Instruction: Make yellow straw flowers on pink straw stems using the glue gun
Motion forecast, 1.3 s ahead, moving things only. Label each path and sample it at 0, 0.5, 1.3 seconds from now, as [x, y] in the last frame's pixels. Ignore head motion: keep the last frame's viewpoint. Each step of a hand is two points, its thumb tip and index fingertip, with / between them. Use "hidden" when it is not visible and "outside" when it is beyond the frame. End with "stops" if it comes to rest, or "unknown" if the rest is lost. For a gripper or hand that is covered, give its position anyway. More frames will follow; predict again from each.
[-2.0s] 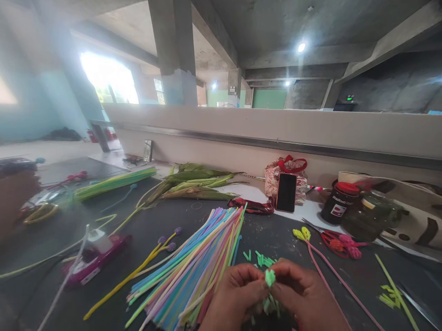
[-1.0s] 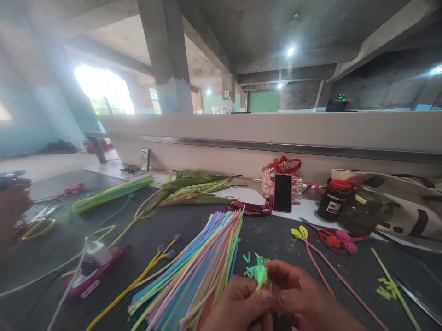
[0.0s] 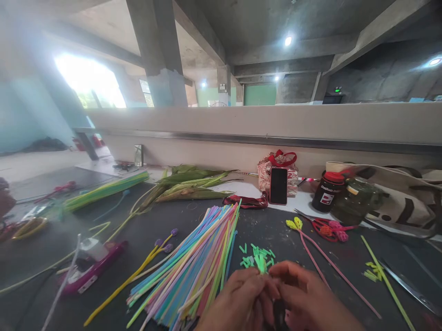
left hand: [264, 273]/[278, 301] [262, 272]/[275, 274] [263, 268]/[259, 276]
right hand: [274, 279]/[272, 283] [253, 284]/[245, 293] [261, 284]/[261, 301]

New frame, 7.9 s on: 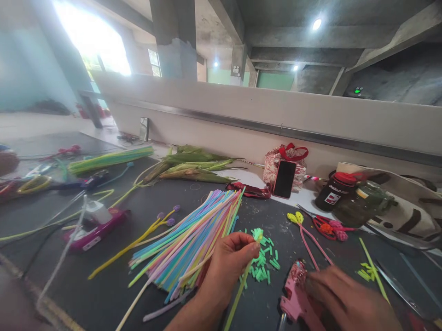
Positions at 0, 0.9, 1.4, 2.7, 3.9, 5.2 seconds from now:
green straw flower on stem: [257, 238] [254, 234] [255, 235] [268, 249] [269, 250] [270, 253]
left hand: [260, 246]/[255, 253] [259, 239]/[253, 246] [260, 240]/[252, 246] [268, 259]/[266, 261] [264, 262]/[266, 264] [276, 262]/[265, 266]
right hand: [312, 275]/[302, 276] [274, 240]/[268, 244] [276, 247]/[271, 252] [281, 253]/[283, 263] [277, 251]/[277, 258] [267, 268]/[265, 253]

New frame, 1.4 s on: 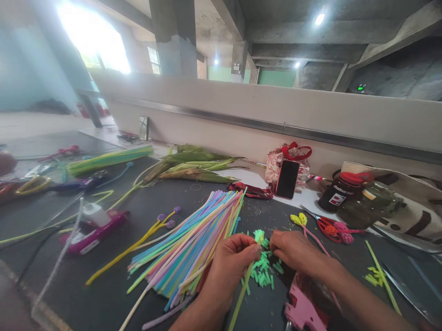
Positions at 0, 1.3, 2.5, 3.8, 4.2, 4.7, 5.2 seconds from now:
green straw flower on stem: [258, 239] [272, 254] [273, 255] [275, 259] [275, 259] [271, 259] [269, 256]
left hand: [264, 246]/[256, 251] [273, 265]/[270, 268] [268, 268]/[270, 270] [281, 269]/[269, 272] [272, 268]/[273, 271] [267, 255]/[260, 267] [267, 264]/[263, 271]
right hand: [280, 250]/[275, 255] [287, 259]/[289, 270] [282, 256]/[282, 264] [272, 276]/[269, 259] [275, 272]/[271, 264] [272, 282]/[261, 249] [270, 286]/[264, 266]

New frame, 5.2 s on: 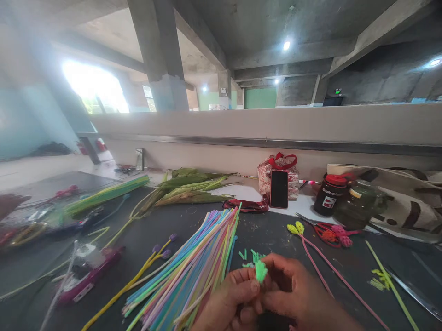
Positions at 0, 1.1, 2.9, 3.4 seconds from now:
green straw flower on stem: [260, 273] [271, 282] [255, 262] [259, 263]
pink glue gun: [300, 319] [300, 319] [338, 290] [326, 291]
left hand: [258, 282]/[258, 290] [267, 290]/[273, 308] [263, 274]/[264, 284] [263, 275]/[260, 289]
right hand: [263, 306]/[256, 285] [282, 299]/[268, 278] [298, 275]/[287, 266] [278, 267]/[276, 284]

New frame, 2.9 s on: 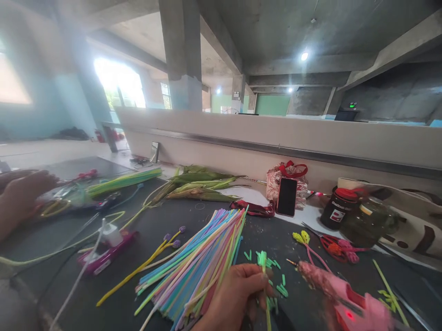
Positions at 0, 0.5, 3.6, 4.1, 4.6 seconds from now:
pink glue gun: [343, 300] [329, 296] [305, 311] stops
left hand: [272, 273]/[271, 283] [272, 274]/[267, 287] [265, 265]/[259, 275] [270, 271]/[263, 280] [267, 270]/[262, 280]
right hand: [305, 280]/[293, 270] [285, 269]/[282, 285] unknown

